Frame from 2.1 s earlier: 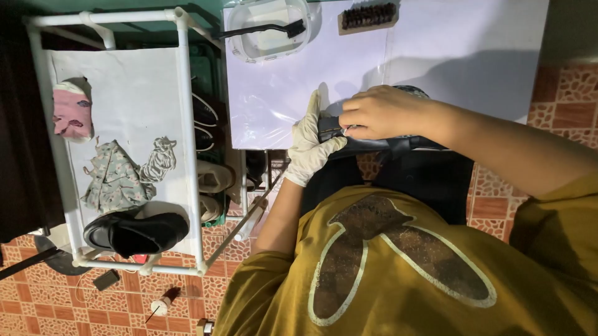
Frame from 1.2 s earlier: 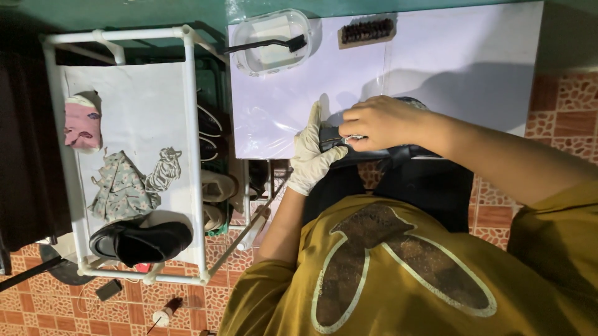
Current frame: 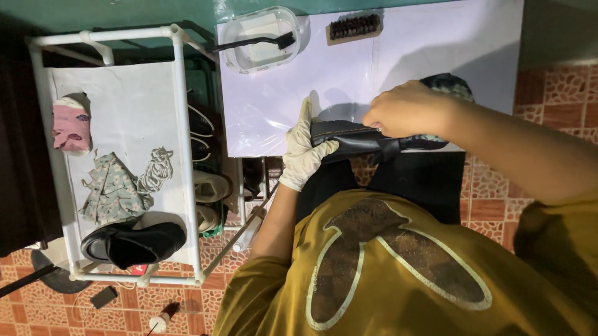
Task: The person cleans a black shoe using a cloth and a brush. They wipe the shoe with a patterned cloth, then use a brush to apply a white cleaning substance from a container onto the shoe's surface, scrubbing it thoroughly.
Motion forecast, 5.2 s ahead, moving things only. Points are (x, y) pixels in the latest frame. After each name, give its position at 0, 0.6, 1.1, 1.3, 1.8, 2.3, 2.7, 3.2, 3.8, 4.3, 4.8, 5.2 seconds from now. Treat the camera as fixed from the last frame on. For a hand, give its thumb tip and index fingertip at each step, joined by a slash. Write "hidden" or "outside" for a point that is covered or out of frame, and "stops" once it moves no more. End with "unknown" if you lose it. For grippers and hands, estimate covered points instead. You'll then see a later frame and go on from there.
black leather loafer: (374, 141) (375, 137) (370, 134) (372, 134) (374, 139) (380, 138) (379, 129) (378, 121) (372, 112) (369, 111) (365, 110) (367, 106)
dark floral patterned cloth: (443, 97) (456, 142) (441, 128) (440, 129) (440, 129) (441, 130) (430, 127) (437, 121) (430, 120) (423, 124) stops
left hand: (340, 145)/(310, 97) (342, 137)/(311, 93) (334, 139)/(308, 98) (336, 143)/(312, 101) (341, 163)/(353, 122) (365, 154)/(370, 128) (364, 129)/(369, 115) (357, 114)/(360, 104) (351, 107)/(359, 83) (355, 133)/(357, 83) (338, 147)/(335, 127) (343, 129)/(334, 123)
right hand: (388, 123)/(392, 131) (426, 122)/(424, 114) (437, 137)/(443, 122) (442, 127)/(443, 117) (445, 128)/(444, 122) (452, 116)/(462, 106) (448, 89)/(445, 101) (465, 85)/(458, 100) (451, 93)/(449, 101) (436, 99)/(439, 103) stops

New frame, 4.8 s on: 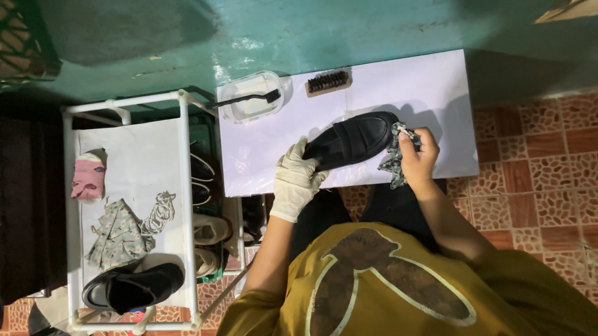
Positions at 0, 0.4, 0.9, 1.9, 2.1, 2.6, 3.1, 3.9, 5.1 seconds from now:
black leather loafer: (346, 144) (347, 140) (344, 136) (338, 134) (338, 135) (337, 134) (338, 134) (340, 131) (341, 126)
dark floral patterned cloth: (398, 154) (397, 153) (399, 150) (395, 150) (401, 134) (382, 117) (374, 117) (353, 146) (344, 155)
left hand: (325, 178)/(321, 160) (328, 161)/(320, 157) (316, 150)/(311, 143) (322, 170)/(299, 133) (322, 170)/(300, 133) (323, 168)/(300, 132) (323, 167)/(299, 133) (321, 166)/(296, 131) (319, 167)/(289, 136)
right hand: (404, 132)/(407, 134) (406, 130)/(410, 133) (413, 129)/(415, 128) (405, 128)/(408, 128) (419, 108)/(419, 111) (371, 89)/(374, 93) (350, 119)/(354, 120) (314, 155)/(315, 155) (299, 166)/(301, 171)

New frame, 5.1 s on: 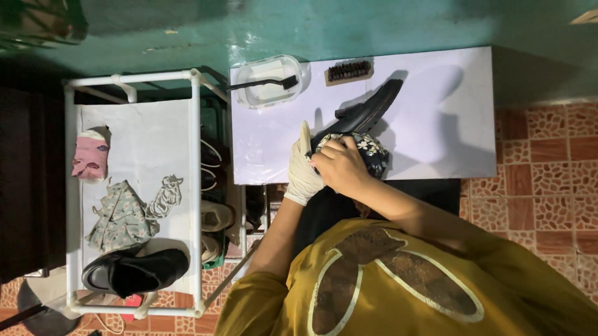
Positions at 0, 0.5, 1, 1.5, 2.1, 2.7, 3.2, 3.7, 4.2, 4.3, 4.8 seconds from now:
black leather loafer: (359, 119) (360, 118) (353, 124) (353, 121) (359, 121) (352, 131) (357, 133) (354, 130) (358, 132) stops
dark floral patterned cloth: (363, 150) (368, 146) (381, 128) (392, 115) (402, 108) (427, 76) (409, 92) (398, 86) (459, 82) (468, 79) (456, 90)
left hand: (333, 160)/(304, 127) (337, 166)/(303, 125) (342, 166)/(303, 124) (337, 163)/(306, 124) (338, 164)/(308, 127) (326, 171)/(309, 128) (332, 173)/(317, 125) (329, 171)/(312, 125) (335, 172)/(318, 132) (338, 168)/(325, 131) (342, 167)/(326, 134)
right hand: (316, 159)/(317, 164) (325, 150)/(328, 155) (369, 104)/(372, 110) (387, 75)/(386, 77) (410, 64)/(409, 68) (438, 37)/(440, 38) (403, 74)/(402, 56) (403, 60)/(405, 70) (492, 42)/(472, 41) (489, 43)/(493, 47) (440, 86)/(450, 61)

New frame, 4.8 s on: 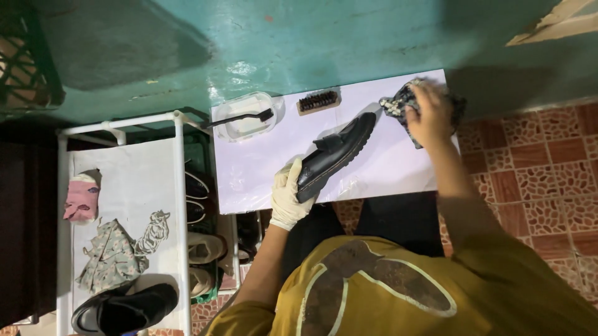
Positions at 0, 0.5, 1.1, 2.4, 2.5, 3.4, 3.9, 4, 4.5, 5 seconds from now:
black leather loafer: (335, 156) (334, 152) (331, 150) (310, 148) (309, 145) (322, 146) (323, 144) (323, 144) (327, 150) (351, 155)
dark floral patterned cloth: (419, 108) (378, 94) (418, 135) (276, 176) (343, 188) (425, 89) (447, 151) (458, 151) (431, 149) (429, 113)
left hand: (320, 188)/(300, 159) (320, 187)/(298, 157) (317, 188)/(295, 156) (327, 182)/(329, 171) (320, 177)/(319, 164) (310, 183)/(288, 154) (311, 184)/(291, 152) (311, 183)/(292, 151) (319, 191)/(297, 156) (340, 194)/(322, 162)
right hand: (405, 106)/(409, 84) (360, 102)/(364, 87) (408, 147)/(415, 131) (310, 191)/(299, 175) (316, 202)/(315, 194) (418, 87)/(431, 73) (443, 153)/(457, 138) (454, 151)/(470, 139) (421, 158)/(435, 144) (434, 104)/(441, 94)

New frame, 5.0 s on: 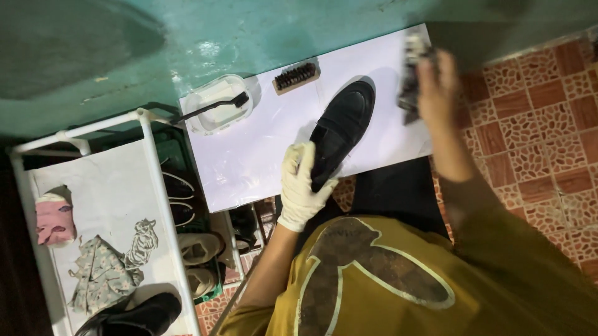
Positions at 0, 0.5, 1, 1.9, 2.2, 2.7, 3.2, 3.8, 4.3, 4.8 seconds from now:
black leather loafer: (339, 133) (336, 138) (336, 136) (336, 134) (337, 132) (284, 137) (219, 155) (123, 245) (122, 259) (123, 256)
black leather loafer: (131, 316) (131, 316) (131, 316) (131, 316) (131, 316) (131, 316) (131, 316) (131, 316) (131, 316) outside
dark floral patterned cloth: (416, 77) (343, 92) (356, 87) (364, 131) (364, 130) (370, 127) (365, 128) stops
left hand: (333, 177)/(310, 146) (337, 180)/(306, 140) (333, 179)/(301, 142) (335, 183)/(301, 143) (335, 182)/(321, 168) (294, 202)/(271, 220) (249, 212)/(230, 236) (156, 260)/(146, 284) (159, 246)/(137, 266) (152, 308)/outside
right hand: (420, 66)/(427, 54) (341, 73)/(346, 83) (369, 68)/(370, 86) (376, 117)/(374, 119) (376, 118)/(374, 116) (384, 114)/(382, 113) (378, 115)/(378, 112) (374, 117)/(375, 113) stops

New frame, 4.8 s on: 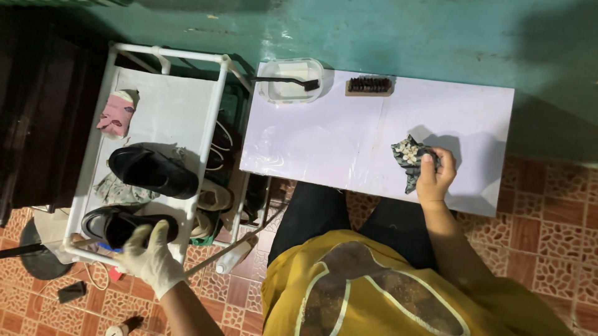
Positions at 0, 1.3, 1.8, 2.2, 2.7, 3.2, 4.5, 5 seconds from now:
black leather loafer: (129, 227) (287, 148) (366, 145) (369, 145) (369, 141) (369, 139) (376, 154) (378, 153)
dark floral patterned cloth: (411, 159) (417, 162) (426, 162) (419, 160) (413, 163) (414, 161) (463, 107) (469, 112)
left hand: (159, 223)/(118, 248) (279, 215)/(270, 210) (327, 185)/(325, 160) (342, 175)/(331, 130) (345, 161)/(328, 132) (347, 161)/(329, 129) (348, 179)/(339, 138) (347, 182)/(341, 140)
right hand: (428, 156)/(432, 151) (438, 156)/(435, 153) (448, 157)/(445, 152) (439, 155)/(437, 152) (431, 160)/(433, 153) (428, 161)/(435, 153) (447, 118)/(475, 95) (451, 118)/(478, 98)

